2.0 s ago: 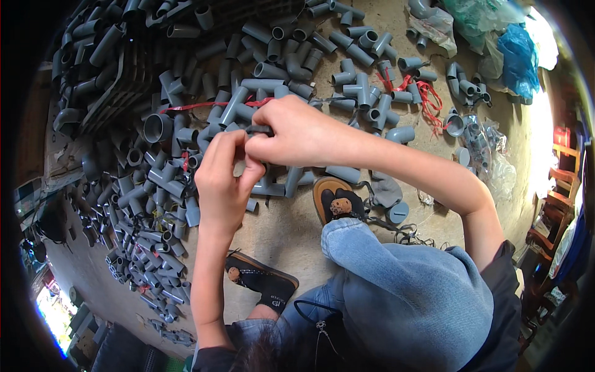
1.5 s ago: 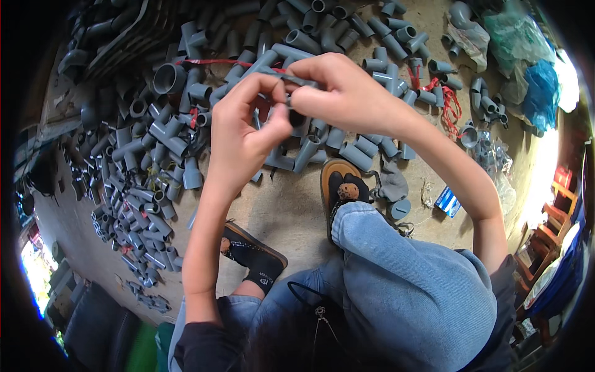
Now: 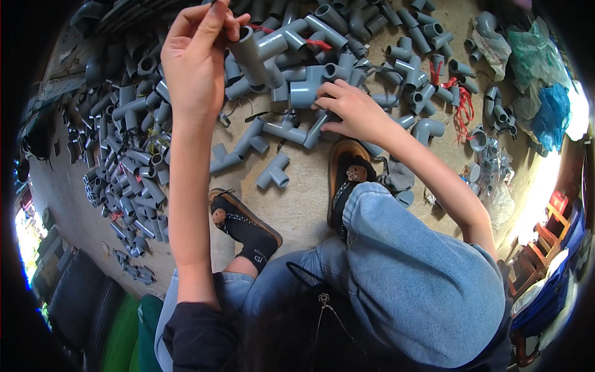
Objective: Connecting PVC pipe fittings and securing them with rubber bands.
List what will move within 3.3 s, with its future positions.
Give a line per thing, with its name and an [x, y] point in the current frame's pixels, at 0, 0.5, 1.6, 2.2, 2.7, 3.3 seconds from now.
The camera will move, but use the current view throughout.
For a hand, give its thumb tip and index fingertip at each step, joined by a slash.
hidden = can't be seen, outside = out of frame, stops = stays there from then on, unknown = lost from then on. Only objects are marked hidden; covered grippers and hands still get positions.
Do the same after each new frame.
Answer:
black rubber strip: [221, 28] [155, 55] [385, 98] [405, 95] stops
string of grey PVC tees: [265, 60] [244, 55] [288, 81] [292, 76] [300, 87] [301, 91]
left hand: [212, 13]/[223, 10] [129, 40]/[140, 39] [258, 130]/[266, 106] [269, 145]/[277, 124] stops
right hand: [325, 127]/[321, 109] [360, 97]/[349, 95] [360, 103]/[364, 77] [369, 97]/[361, 106] [348, 93]/[360, 125] [341, 103]/[359, 127]

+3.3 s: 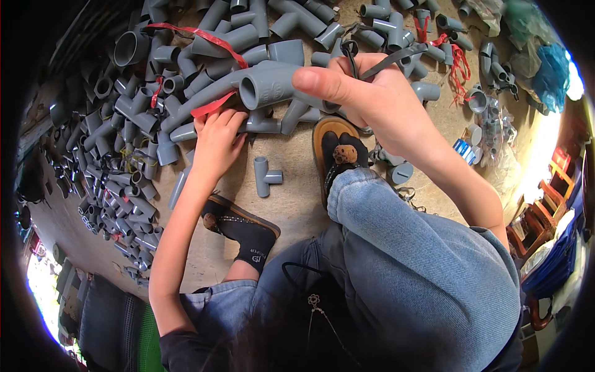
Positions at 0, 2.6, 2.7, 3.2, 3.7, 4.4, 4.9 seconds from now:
black rubber strip: [386, 63] outside hidden [357, 10] [256, 46] [341, 30] [211, 33]
grey PVC tee fitting: hidden [247, 168] [247, 168] [259, 158] [145, 26] [216, 4] [238, 21]
right hand: [299, 88]/[333, 110] [376, 5]/[363, 0] unknown

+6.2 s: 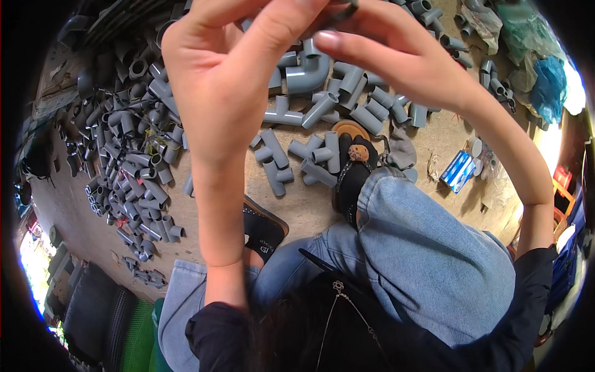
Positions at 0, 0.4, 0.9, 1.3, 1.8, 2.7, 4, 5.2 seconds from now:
black rubber strip: [339, 16] [366, 36] [379, 47] [393, 15] [364, 3] hidden [379, 19] [296, 35]
grey PVC tee fitting: [330, 153] [329, 139] [345, 125] [280, 27] [266, 28] outside [327, 43] [337, 34]
left hand: outside [339, 155]/[340, 131] [336, 138]/[349, 100] [260, 36]/[297, 28] [232, 65]/outside [242, 28]/outside [317, 47]/[297, 33] [304, 50]/[303, 43]
right hand: [329, 39]/[283, 13] [398, 5]/[391, 12] [389, 42]/[380, 36] [417, 25]/outside [417, 14]/[411, 16] outside/[313, 3] [380, 27]/[381, 21] [367, 44]/[364, 25]

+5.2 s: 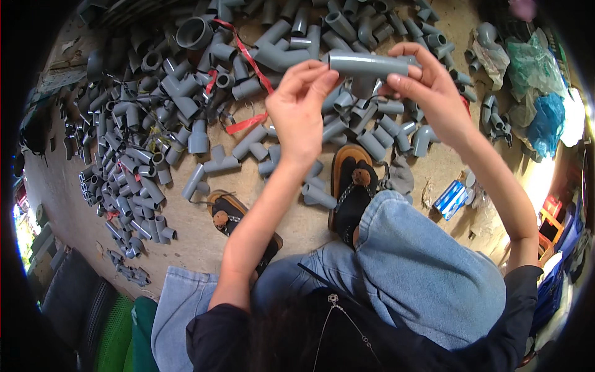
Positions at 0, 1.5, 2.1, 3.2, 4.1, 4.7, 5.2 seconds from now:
black rubber strip: [324, 59] hidden [404, 67] [400, 70] [327, 70] [369, 61] [403, 57]
grey PVC tee fitting: [314, 173] [350, 97] [347, 73] [352, 57] [386, 71] hidden hidden
grey PVC tee fitting: [318, 196] [318, 196] [318, 196] [318, 196] [318, 196] [318, 196] [335, 159]
left hand: [330, 75]/[329, 67] [338, 99]/[334, 84] [321, 70]/[327, 57] [312, 54]/[304, 56] [335, 58]/[345, 68] [325, 83]/[327, 93] [332, 156]/[335, 147]
right hand: [390, 79]/[389, 58] [455, 46]/[446, 30] [445, 95]/[427, 62] [407, 77]/[394, 64] [414, 80]/[406, 61] [460, 43]/[445, 27] [431, 69]/[429, 63]

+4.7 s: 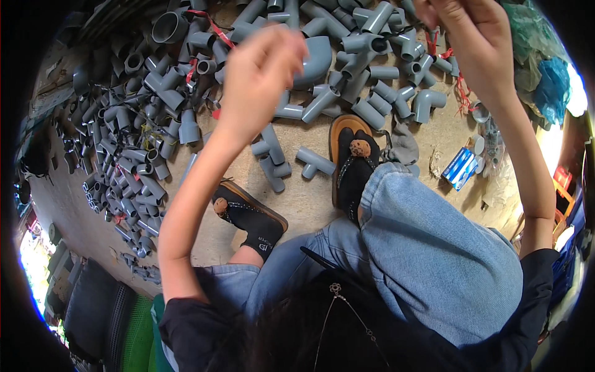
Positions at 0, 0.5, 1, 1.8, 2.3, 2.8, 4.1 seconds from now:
black rubber strip: [339, 17] [378, 8] [378, 34] [374, 35] [345, 48] [356, 36] [377, 37]
grey PVC tee fitting: [315, 162] [322, 129] [308, 87] [310, 84] [297, 68] [307, 64] [329, 23]
left hand: [297, 50]/[303, 60] [322, 128]/[326, 119] [294, 61]/[335, 79] [285, 50]/[348, 80] [262, 57]/[307, 58] [279, 71]/[316, 58] [301, 40]/[287, 23]
right hand: outside [413, 16]/[409, 11] [402, 33]/[402, 27] [394, 32]/[391, 27] [372, 52]/[353, 50] [372, 36]/[362, 23] [366, 49]/[365, 33]

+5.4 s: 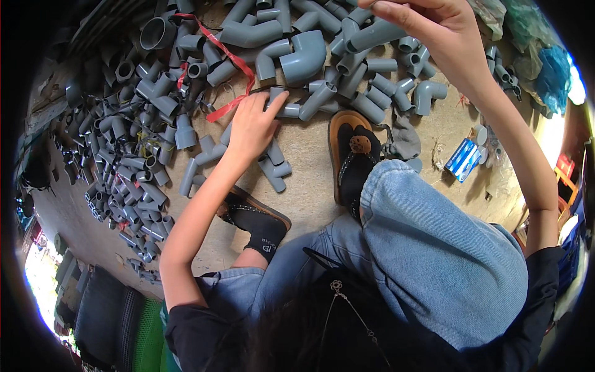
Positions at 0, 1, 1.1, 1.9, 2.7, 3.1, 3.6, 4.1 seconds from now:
black rubber strip: hidden [359, 41] [359, 40] [315, 57] [366, 30] [389, 22] [279, 21] hidden
grey PVC tee fitting: [273, 152] [273, 152] [273, 152] [265, 85] [313, 41] [328, 41] [335, 24] [301, 57]
grey PVC tee fitting: [280, 105] [266, 106] stops
left hand: [276, 122]/[280, 97] [251, 137]/[263, 121] [257, 150]/[274, 136] [281, 96]/[280, 60] [295, 55]/[272, 25] [302, 52]/[283, 25] [246, 27]/[253, 26] outside/[276, 17]
right hand: [381, 8]/outside [379, 19]/[375, 16] [377, 18]/[375, 16] [352, 52]/[354, 43] [369, 35]/[376, 26] [368, 47]/[369, 23] [373, 31]/[366, 9] [342, 77]/[302, 22]

